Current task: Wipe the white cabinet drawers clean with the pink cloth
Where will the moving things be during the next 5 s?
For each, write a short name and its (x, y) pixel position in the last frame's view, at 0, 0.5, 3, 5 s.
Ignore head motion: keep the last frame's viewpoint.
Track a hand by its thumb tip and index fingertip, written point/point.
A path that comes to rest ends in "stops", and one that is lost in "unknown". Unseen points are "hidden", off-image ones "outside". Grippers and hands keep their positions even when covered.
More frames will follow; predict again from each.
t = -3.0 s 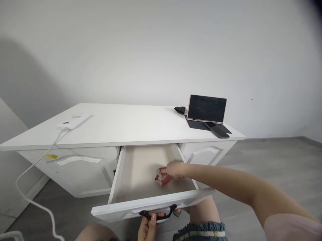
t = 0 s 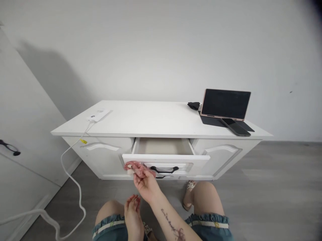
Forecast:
pink cloth: (138, 169) (187, 162) (202, 184) (212, 182)
white drawer with black handle: (165, 164) (164, 163) (163, 147) (163, 147)
white drawer with black handle and stained interior: (163, 176) (163, 176) (163, 176) (164, 187)
left hand: (134, 198)/(132, 199) (164, 173)/(163, 170) unknown
right hand: (141, 169)/(141, 168) (190, 169)/(189, 159) (202, 189)/(202, 188) (212, 187)/(212, 184)

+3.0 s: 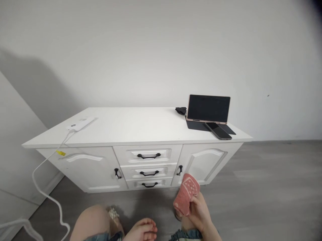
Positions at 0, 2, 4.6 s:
pink cloth: (186, 193) (196, 191) (151, 197)
white drawer with black handle and stained interior: (149, 171) (145, 200) hidden
right hand: (186, 199)/(186, 198) (196, 196)/(196, 193) (158, 200)/(152, 197)

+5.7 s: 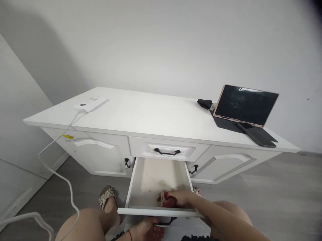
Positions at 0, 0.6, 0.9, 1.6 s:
pink cloth: (168, 199) (192, 189) (170, 186) (145, 187)
white drawer with black handle and stained interior: (160, 213) (161, 194) (162, 193) (162, 185)
left hand: (155, 213)/(158, 215) (161, 199)/(159, 200) (159, 205)/(157, 198) (159, 201)/(157, 195)
right hand: (177, 204)/(169, 202) (194, 203)/(191, 190) (172, 201)/(168, 188) (148, 198)/(143, 191)

